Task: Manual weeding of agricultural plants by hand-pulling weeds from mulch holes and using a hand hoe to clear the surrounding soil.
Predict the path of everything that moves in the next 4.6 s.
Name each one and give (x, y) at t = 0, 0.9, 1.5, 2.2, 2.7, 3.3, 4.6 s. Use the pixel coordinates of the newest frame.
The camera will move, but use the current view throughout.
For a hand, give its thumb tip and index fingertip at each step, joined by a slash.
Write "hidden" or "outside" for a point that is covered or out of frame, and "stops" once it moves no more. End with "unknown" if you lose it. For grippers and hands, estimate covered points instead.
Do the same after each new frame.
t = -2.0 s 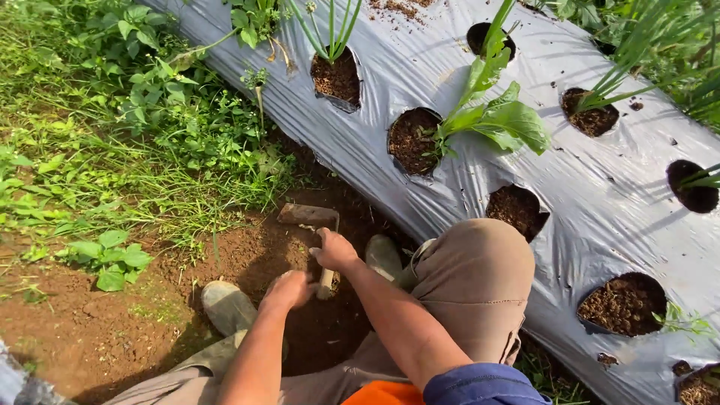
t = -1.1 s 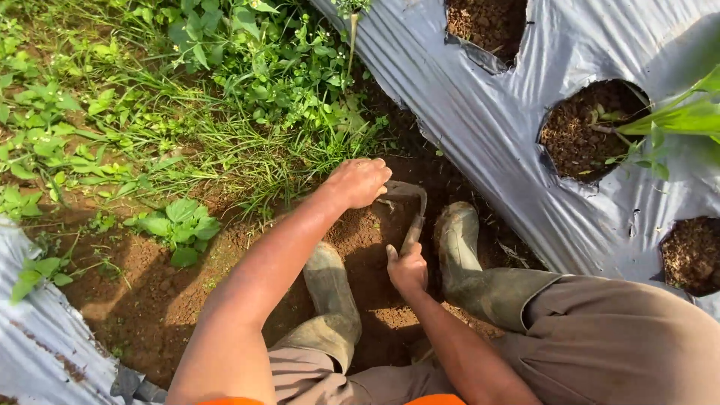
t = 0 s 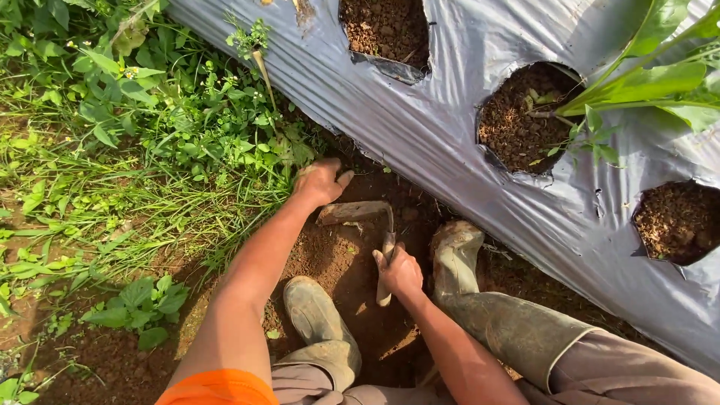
hand hoe with wooden handle: (387, 235) (386, 234) (387, 234) (386, 235) (384, 243) (395, 243) (357, 210)
left hand: (352, 181)/(337, 188) (382, 168)/(372, 180) (319, 176)/(318, 174) (305, 168)/(305, 159) (339, 172)/(334, 164) (322, 182)/(315, 160) (305, 185)/(309, 189)
right hand: (375, 254)/(392, 260) (374, 254)/(392, 257) (373, 255)/(393, 259) (373, 255)/(392, 260) (366, 259)/(374, 264) (375, 243)/(385, 250) (339, 205)/(347, 213)

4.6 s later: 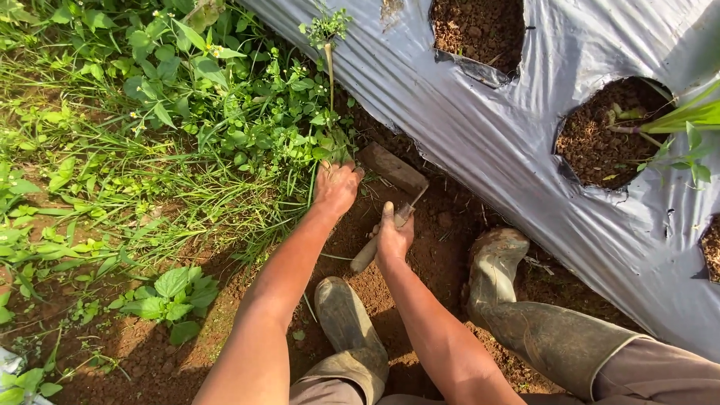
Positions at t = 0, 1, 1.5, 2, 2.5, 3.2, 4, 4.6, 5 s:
hand hoe with wooden handle: (404, 209) (411, 222) (408, 219) (410, 225) (425, 232) (392, 204) (394, 223) (388, 241) (409, 226)
left hand: (349, 181)/(352, 185) (350, 189)/(352, 194) (351, 187)/(347, 197) (340, 213)/(341, 211) (330, 226)/(343, 220) (320, 224)/(327, 225) (330, 221)/(333, 222) (309, 235)/(312, 236) (310, 235)/(312, 232)
right hand: (388, 203)/(391, 212) (396, 212)/(401, 223) (391, 215)/(398, 225) (395, 226)/(402, 238) (404, 245)/(410, 251) (374, 218)/(382, 220) (374, 243)/(383, 245) (379, 268)/(389, 266) (392, 247)/(401, 246)

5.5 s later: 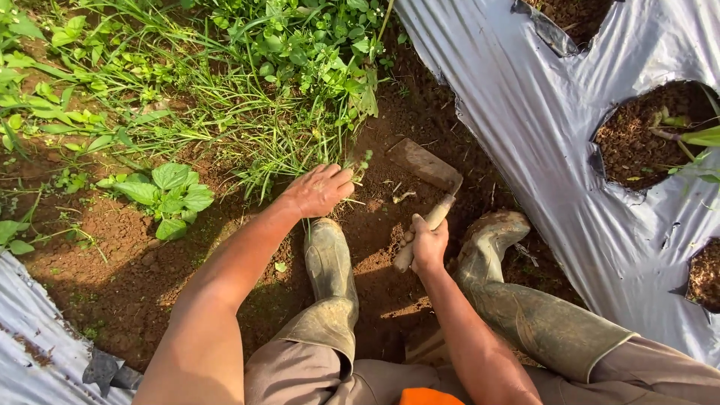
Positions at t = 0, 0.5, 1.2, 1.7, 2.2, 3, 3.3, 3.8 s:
hand hoe with wooden handle: (442, 201) (449, 208) (444, 210) (436, 209) (391, 156) (383, 167) (385, 186) (369, 153)
left hand: (337, 190)/(346, 191) (344, 184)/(364, 183) (269, 144)/(283, 141) (318, 180)/(344, 181) (314, 158)/(317, 157) (323, 139)/(321, 153) (299, 155)/(297, 164) (275, 164)/(278, 169)
right hand: (416, 216)/(424, 219) (424, 223)/(432, 225) (419, 224)/(427, 223) (403, 226)/(409, 229) (365, 183)/(373, 185) (362, 197)/(372, 197) (364, 222)/(373, 221) (345, 183)/(362, 181)

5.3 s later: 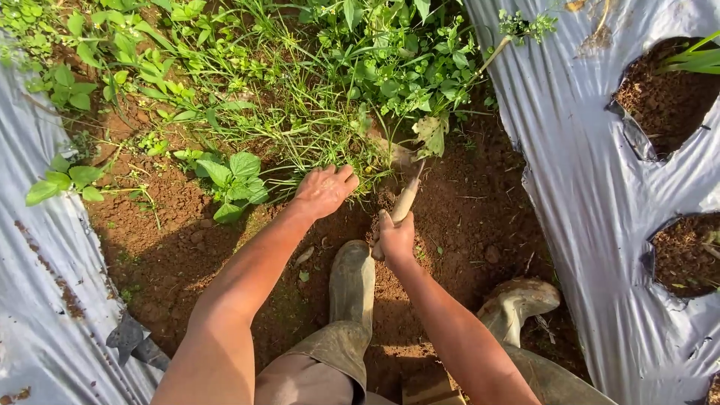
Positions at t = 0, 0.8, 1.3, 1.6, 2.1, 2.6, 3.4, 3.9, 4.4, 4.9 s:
hand hoe with wooden handle: (409, 186) (420, 186) (438, 211) (440, 223) (459, 237) (469, 237) (431, 195) (404, 172) (397, 167) (385, 181)
left hand: (342, 187)/(348, 188) (336, 184)/(348, 186) (336, 188)/(346, 189) (360, 212)/(360, 209) (378, 216)/(380, 212) (380, 200)/(390, 195) (327, 196)/(334, 195) (327, 193)/(331, 191) (325, 198)/(330, 194) (335, 196)/(350, 187)
right hand: (384, 212)/(391, 215) (396, 214)/(404, 216) (414, 235)/(418, 239) (414, 246)/(419, 252) (430, 253)/(430, 260) (437, 252)/(439, 260) (401, 218)/(404, 219) (375, 200)/(381, 200) (376, 201)/(383, 202) (370, 220)/(378, 220)

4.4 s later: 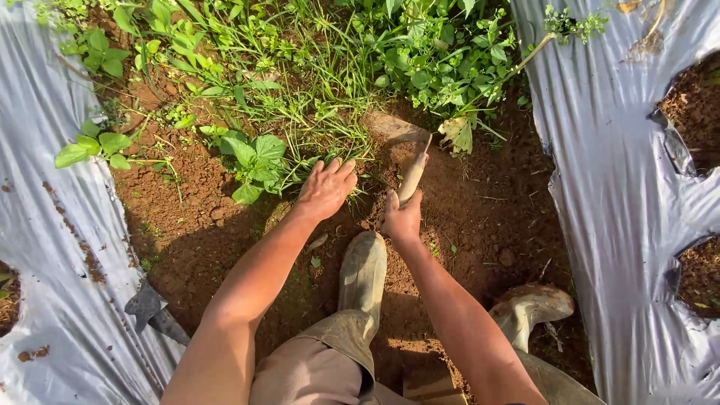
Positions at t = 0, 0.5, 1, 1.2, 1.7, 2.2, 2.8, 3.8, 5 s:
hand hoe with wooden handle: (417, 162) (403, 175) (408, 167) (417, 161) (393, 173) (403, 161) (392, 176) (409, 176) (446, 195)
bunch of grassy weeds: (333, 163) (336, 168) (335, 172) (337, 172) (333, 179) (334, 179) (331, 184) (319, 203) (335, 201)
left hand: (342, 187)/(346, 184) (352, 186)/(367, 178) (344, 177)/(342, 175) (341, 175)/(343, 175) (338, 175)/(337, 178) (345, 178)/(338, 183) (343, 188)/(342, 191) (325, 218)/(340, 208) (344, 213)/(365, 202)
right hand: (392, 195)/(400, 196) (385, 213)/(393, 214) (388, 202)/(395, 205) (394, 191)/(399, 194) (381, 215)/(389, 212) (390, 200)/(397, 196) (386, 216)/(394, 210) (397, 217)/(403, 211) (429, 236)/(434, 232)

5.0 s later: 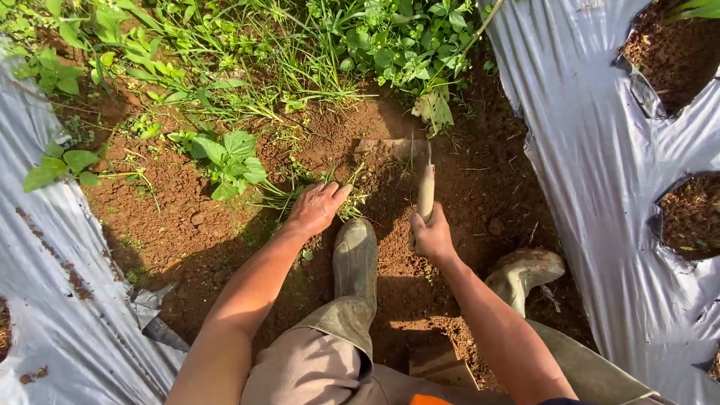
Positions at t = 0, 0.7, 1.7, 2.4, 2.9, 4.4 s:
hand hoe with wooden handle: (425, 172) (411, 170) (411, 151) (447, 164) (475, 165) (477, 165)
bunch of grassy weeds: (317, 192) (311, 193) (304, 187) (305, 189) (325, 195) (308, 186)
left hand: (327, 203)/(347, 190) (316, 208)/(334, 198) (306, 197)/(316, 175) (308, 199)/(314, 176) (332, 214)/(351, 201) (310, 203)/(319, 182)
right hand: (412, 215)/(418, 210) (399, 211)/(406, 208) (399, 192)/(407, 188) (453, 212)/(454, 201) (460, 203)/(489, 189) (419, 160)/(433, 157)

